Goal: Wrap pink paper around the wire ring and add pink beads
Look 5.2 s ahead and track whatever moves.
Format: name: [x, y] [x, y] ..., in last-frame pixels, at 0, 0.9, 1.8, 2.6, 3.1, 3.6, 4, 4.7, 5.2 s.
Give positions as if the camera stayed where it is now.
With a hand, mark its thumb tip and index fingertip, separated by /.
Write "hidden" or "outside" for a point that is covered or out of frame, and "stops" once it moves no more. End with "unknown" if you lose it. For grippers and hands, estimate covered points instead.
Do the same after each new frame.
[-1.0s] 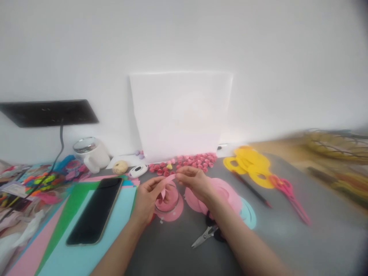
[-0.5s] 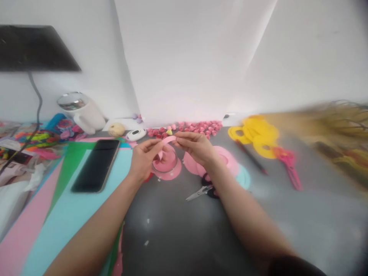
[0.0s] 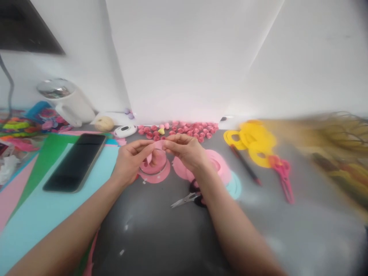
left hand: [154, 147]/[155, 145] [157, 149]/[159, 150] [156, 148]/[157, 148] [153, 147]/[156, 146] [154, 147]/[157, 146] [155, 147]/[158, 157] [154, 147]/[157, 151] [152, 147]/[157, 147] [151, 146]/[157, 146]
right hand: [165, 143]/[167, 140] [164, 145]/[165, 144] [163, 145]/[167, 144] [161, 145]/[162, 143] [168, 138]/[166, 134] [161, 143]/[164, 143] [164, 140]/[162, 137] [160, 143]/[161, 140] [160, 143]/[157, 141]

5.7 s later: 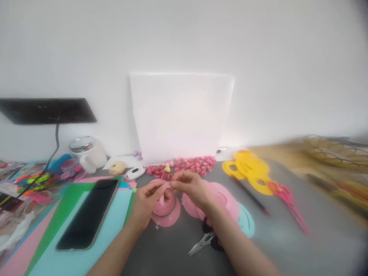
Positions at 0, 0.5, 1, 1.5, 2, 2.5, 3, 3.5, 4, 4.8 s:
right hand: [173, 185]/[174, 184] [174, 181]/[171, 177] [172, 185]/[174, 182] [174, 181]/[173, 178] [174, 183]/[175, 181] [176, 179]/[174, 176] [175, 181]/[175, 180] [174, 185]/[175, 183] [174, 183]/[176, 183] [175, 182]/[173, 181]

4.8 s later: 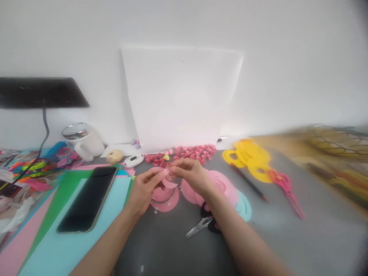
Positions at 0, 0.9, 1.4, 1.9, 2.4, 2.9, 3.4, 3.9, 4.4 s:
right hand: [172, 169]/[170, 169] [171, 173]/[173, 172] [172, 171]/[168, 168] [170, 175]/[171, 175] [172, 180]/[165, 172] [170, 173]/[163, 171] [169, 172]/[164, 173] [168, 172]/[166, 172] [167, 178]/[164, 174]

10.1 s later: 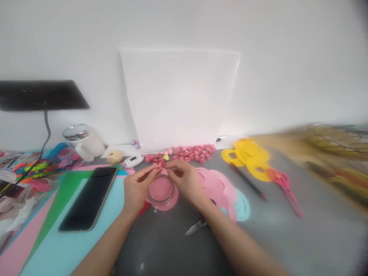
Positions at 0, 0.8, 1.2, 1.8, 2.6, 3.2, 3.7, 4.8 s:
pink paper spiral strip: [160, 166] [154, 165] [157, 167] [149, 164] [146, 162] [143, 163] [145, 165] [151, 167]
thin tape ring: [161, 189] [156, 185] [158, 189] [151, 185] [154, 180] [153, 180] [155, 183] [159, 187]
black-handled scissors: [202, 222] [202, 222] [202, 222] [202, 222] [204, 224] [175, 204] [171, 199] [187, 199]
left hand: [159, 171]/[157, 166] [154, 170]/[156, 164] [155, 173]/[157, 165] [148, 170]/[149, 161] [145, 167]/[144, 160] [143, 167]/[143, 160] [145, 168]/[145, 162] [152, 172]/[153, 165]
right hand: [169, 172]/[164, 171] [165, 185]/[165, 186] [159, 191]/[165, 185] [153, 185]/[156, 184] [218, 227]/[203, 223] [180, 220]/[175, 196] [174, 210]/[168, 191] [197, 209]/[183, 194]

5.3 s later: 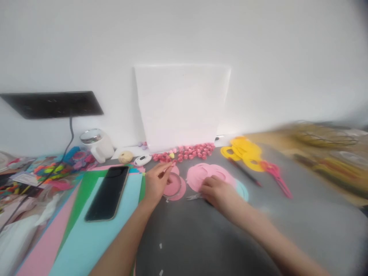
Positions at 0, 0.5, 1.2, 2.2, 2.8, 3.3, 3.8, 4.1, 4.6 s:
pink paper spiral strip: [173, 164] [176, 166] [177, 166] [176, 168] [178, 172] [178, 175] [178, 175] [178, 175] [176, 170]
black-handled scissors: [201, 195] [208, 189] [208, 189] [206, 194] stops
left hand: [173, 168]/[175, 164] [175, 168]/[176, 164] [176, 169]/[177, 167] [175, 170]/[178, 168] [177, 173]/[181, 173] [177, 174]/[181, 175] [177, 174]/[181, 175] [177, 174]/[181, 174] [174, 171]/[177, 169]
right hand: [205, 195]/[200, 198] [192, 196]/[193, 197] [192, 196]/[193, 197] [176, 163]/[179, 169] [181, 166]/[181, 171] [181, 171]/[180, 176] [181, 173]/[180, 177] [181, 174]/[180, 177] [179, 170]/[178, 171]

